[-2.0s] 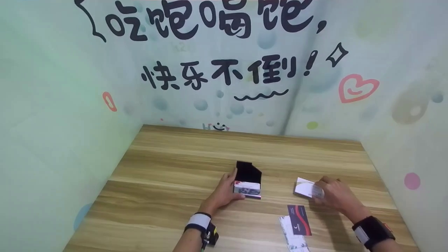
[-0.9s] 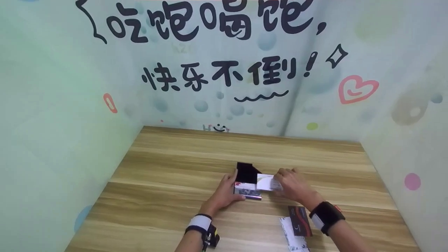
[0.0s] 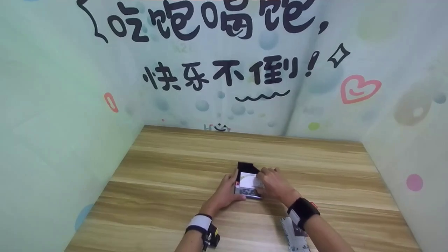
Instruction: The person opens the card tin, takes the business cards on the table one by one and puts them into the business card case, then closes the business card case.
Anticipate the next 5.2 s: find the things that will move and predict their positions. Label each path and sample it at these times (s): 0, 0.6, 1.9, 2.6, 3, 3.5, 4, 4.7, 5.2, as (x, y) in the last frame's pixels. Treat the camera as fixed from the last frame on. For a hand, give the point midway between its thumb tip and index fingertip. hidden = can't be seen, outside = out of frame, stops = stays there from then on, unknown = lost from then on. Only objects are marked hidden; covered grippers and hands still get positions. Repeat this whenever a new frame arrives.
white business card with gold curve: (251, 181) (248, 182) (247, 188) stops
dark business card with red stripe: (299, 230) (299, 230) (299, 230) (299, 230) (299, 225) (300, 220) (299, 217) (299, 216) (300, 212)
right hand: (257, 178) (253, 178) (250, 187) (257, 188) (281, 201) (299, 216) (306, 218) (306, 219) (306, 215)

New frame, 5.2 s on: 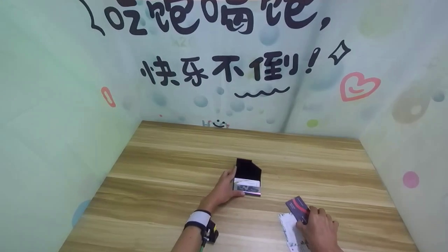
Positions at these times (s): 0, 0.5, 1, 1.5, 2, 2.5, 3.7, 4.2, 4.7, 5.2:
dark business card with red stripe: (299, 209) (288, 195) (275, 184) (257, 179) (248, 176) (246, 177) (246, 185) stops
right hand: (304, 212) (295, 194) (282, 183) (264, 175) (254, 173) (251, 174) (253, 183) (258, 186) (278, 206) (289, 225)

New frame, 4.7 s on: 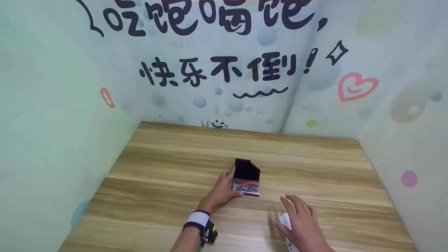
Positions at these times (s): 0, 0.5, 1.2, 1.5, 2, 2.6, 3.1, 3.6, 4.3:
white business card with blue patterned border: (286, 227) (290, 228) (291, 226) (292, 226) (291, 225) (288, 209) (280, 189) (265, 185) (247, 177)
right hand: (276, 206) (287, 225) (294, 227) (296, 227) (296, 226) (295, 208) (287, 188) (274, 181) (255, 173)

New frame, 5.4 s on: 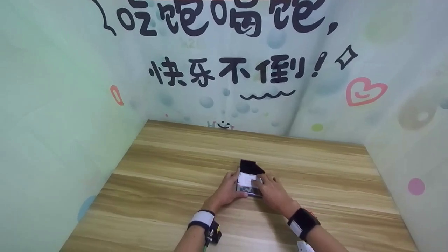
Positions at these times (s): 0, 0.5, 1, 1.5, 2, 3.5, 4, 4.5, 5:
white business card with red flowers: (305, 247) hidden hidden hidden hidden hidden hidden (305, 246) (308, 220)
right hand: (258, 181) (258, 186) (259, 187) (269, 192) (281, 209) unknown

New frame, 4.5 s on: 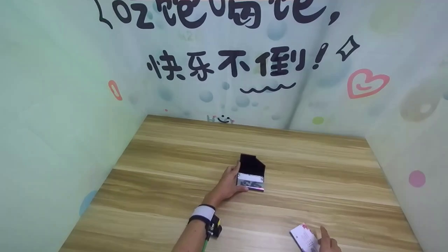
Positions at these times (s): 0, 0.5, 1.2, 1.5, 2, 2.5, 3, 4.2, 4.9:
white business card with red flowers: (305, 238) (308, 213) (287, 188) (275, 180) (259, 174) (250, 172) (248, 172) (248, 179) (250, 178)
right hand: (314, 231) (315, 208) (292, 181) (280, 174) (263, 167) (254, 163) (252, 167) (252, 179) (264, 166)

